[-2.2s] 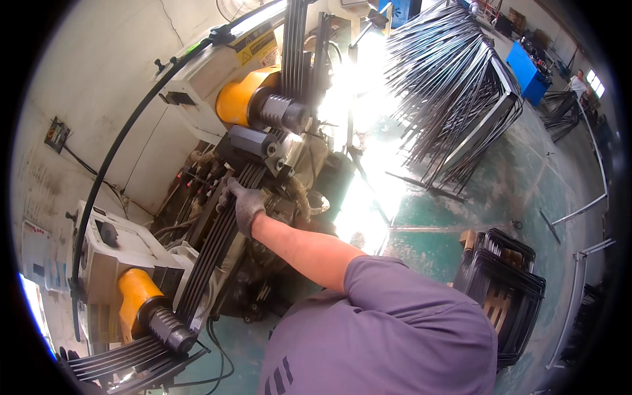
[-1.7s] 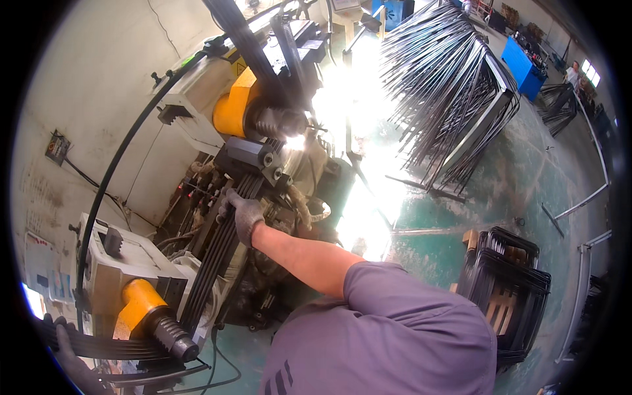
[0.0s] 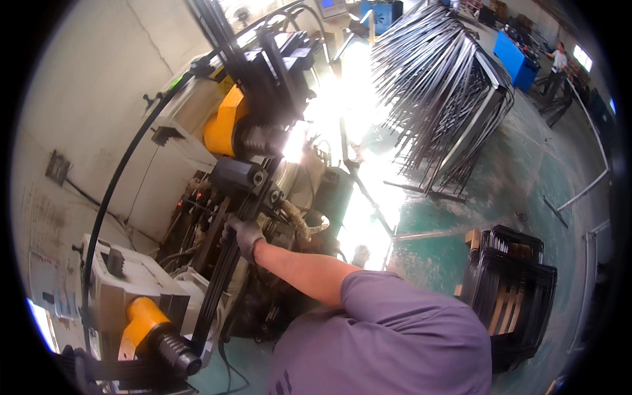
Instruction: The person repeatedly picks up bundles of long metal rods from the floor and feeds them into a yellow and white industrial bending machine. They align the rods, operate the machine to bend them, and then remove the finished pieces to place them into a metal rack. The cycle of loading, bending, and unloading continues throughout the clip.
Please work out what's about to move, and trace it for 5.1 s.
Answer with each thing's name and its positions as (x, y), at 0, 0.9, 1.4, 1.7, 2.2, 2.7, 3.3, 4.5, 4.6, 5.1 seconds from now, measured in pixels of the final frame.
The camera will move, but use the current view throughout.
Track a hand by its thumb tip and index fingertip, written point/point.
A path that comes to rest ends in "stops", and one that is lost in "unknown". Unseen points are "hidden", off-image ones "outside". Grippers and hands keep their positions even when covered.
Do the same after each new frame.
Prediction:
bundle of long dark metal rods: (231, 252) (232, 259) (235, 258) (280, 242) (437, 209) (488, 150) hidden hidden hidden hidden
right hand: (230, 214)/(226, 221) (230, 225)/(228, 227) (230, 224)/(228, 229) (268, 228)/(265, 231) (447, 148)/(443, 154) (490, 90)/(492, 96) (466, 98)/(472, 94) (349, 313)/(342, 305) (344, 326)/(335, 317) outside

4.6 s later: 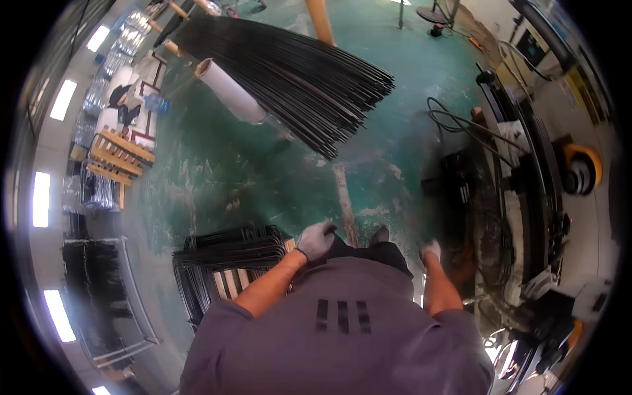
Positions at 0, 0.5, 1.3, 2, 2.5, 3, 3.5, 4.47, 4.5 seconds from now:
bundle of long dark metal rods: hidden hidden hidden (276, 89) (291, 118) (366, 146) (476, 148) (542, 209) (542, 210)
left hand: (332, 236)/(332, 229) (291, 172)/(292, 169) (293, 153)/(294, 152) (294, 119)/(298, 122) (284, 98)/(291, 100) (321, 42)/(327, 43) (449, 27)/(461, 30) (475, 47)/(481, 55) (477, 50)/(482, 58)
right hand: (417, 242)/(426, 243) (347, 130)/(358, 119) (330, 128)/(342, 127) (348, 138)/(362, 143) (415, 253)/(420, 256) (460, 310)/(461, 315) (485, 298)/(485, 291) (547, 299)/(542, 298) (548, 301)/(542, 299)

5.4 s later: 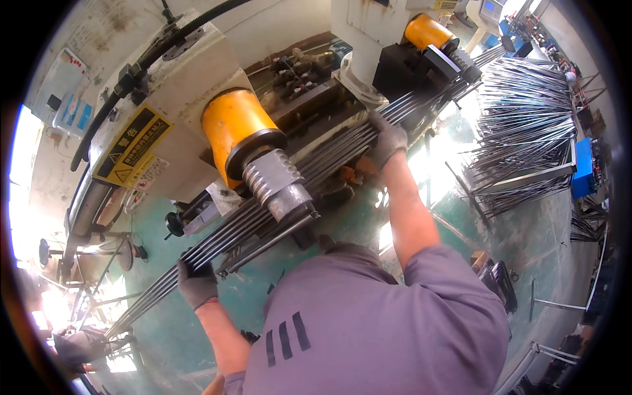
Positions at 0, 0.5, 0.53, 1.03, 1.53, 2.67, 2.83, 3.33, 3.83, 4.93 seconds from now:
bundle of long dark metal rods: (316, 166) (271, 207) (270, 207) (263, 215) (235, 233) (228, 240) (256, 228) (326, 176) stops
left hand: (177, 262)/(185, 253) (193, 260)/(196, 252) (194, 258)/(198, 250) (180, 282)/(183, 266) (139, 317)/(139, 309) (123, 324)/(123, 318) (128, 326)/(128, 321) (153, 322)/(152, 315) (268, 267)/(274, 265) (311, 233)/(312, 233)
right hand: (374, 116)/(372, 113) (415, 87)/(404, 89) (408, 93)/(400, 94) (400, 106)/(393, 101) (425, 169)/(421, 159) (395, 228)/(396, 225) (401, 234)/(402, 228) (387, 238)/(386, 241) (404, 229)/(404, 234) (398, 187)/(399, 187)

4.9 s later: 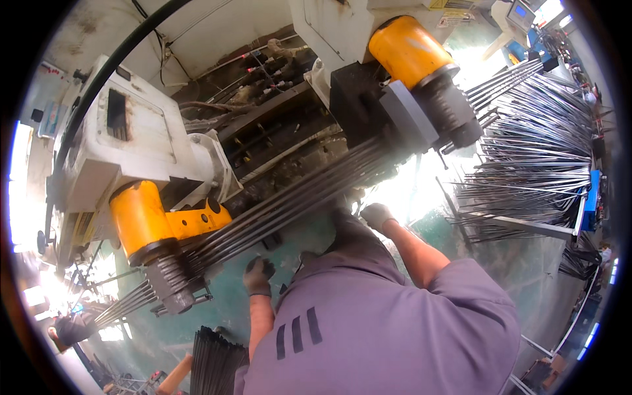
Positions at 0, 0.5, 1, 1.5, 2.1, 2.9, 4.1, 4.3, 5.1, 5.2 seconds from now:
bundle of long dark metal rods: (296, 200) (296, 200) (273, 142) (272, 149) (273, 156) (266, 165) (282, 142) (293, 157) (275, 179) (268, 183)
left hand: (259, 260)/(261, 258) (188, 289)/(191, 287) (125, 294)/(132, 283) (79, 304)/(79, 293) unknown
right hand: (362, 216)/(365, 214) (353, 175)/(334, 164) (333, 127)/(323, 128) (325, 129)/(317, 131) (319, 131)/(310, 130) (338, 123)/(329, 118) (345, 111)/(330, 109) (352, 126)/(338, 127) (319, 149)/(313, 151) (314, 151)/(307, 154)

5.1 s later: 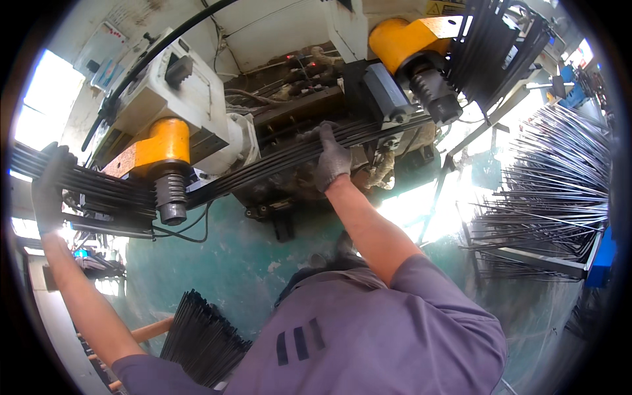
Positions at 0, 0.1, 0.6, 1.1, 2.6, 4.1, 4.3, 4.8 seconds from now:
bundle of long dark metal rods: (291, 158) (287, 159) (301, 162) (422, 239) hidden hidden hidden hidden
left hand: (58, 153)/(60, 143) (54, 161)/(56, 150) (44, 187)/(43, 169) (142, 288)/(145, 280) (448, 298)/(443, 295) (286, 359)/(286, 356) (269, 375)/(270, 373) (284, 377)/(285, 375)
right hand: (326, 126)/(321, 128) (321, 127)/(316, 128) (326, 129)/(320, 131) (457, 210)/(452, 208) (551, 245)/(555, 242) (239, 314)/(233, 302) (238, 332)/(228, 320) (241, 336)/(236, 327)

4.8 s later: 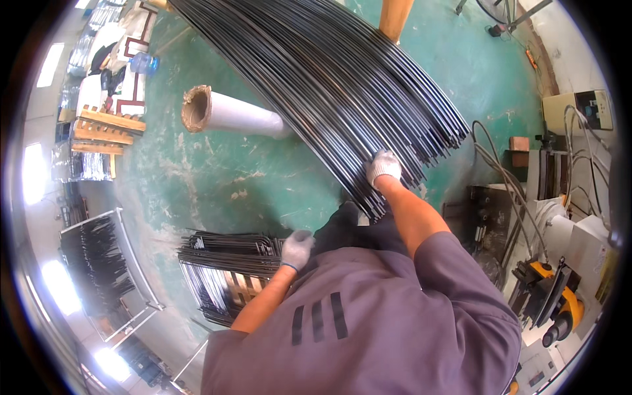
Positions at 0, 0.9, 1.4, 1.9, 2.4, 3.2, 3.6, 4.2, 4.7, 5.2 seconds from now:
bundle of long dark metal rods: hidden hidden (311, 95) (332, 152) (416, 249) (520, 315) (528, 301) (527, 319) (524, 317) (540, 278)
left hand: (310, 237)/(309, 232) (342, 210)/(339, 204) (337, 180)/(339, 179) (323, 113)/(334, 122) (413, 140)/(421, 148) (592, 190)/(591, 196) (572, 197)/(569, 203) (571, 171)/(570, 182) (571, 189)/(568, 195) (571, 167)/(570, 170)
right hand: (368, 163)/(382, 157) (368, 160)/(369, 165) (397, 186)/(410, 188) (434, 330)/(437, 330) (439, 334)/(439, 338) (464, 372)/(468, 366) (497, 355)/(496, 348) (499, 367)/(498, 363) (510, 349)/(504, 344) (494, 365)/(496, 361)

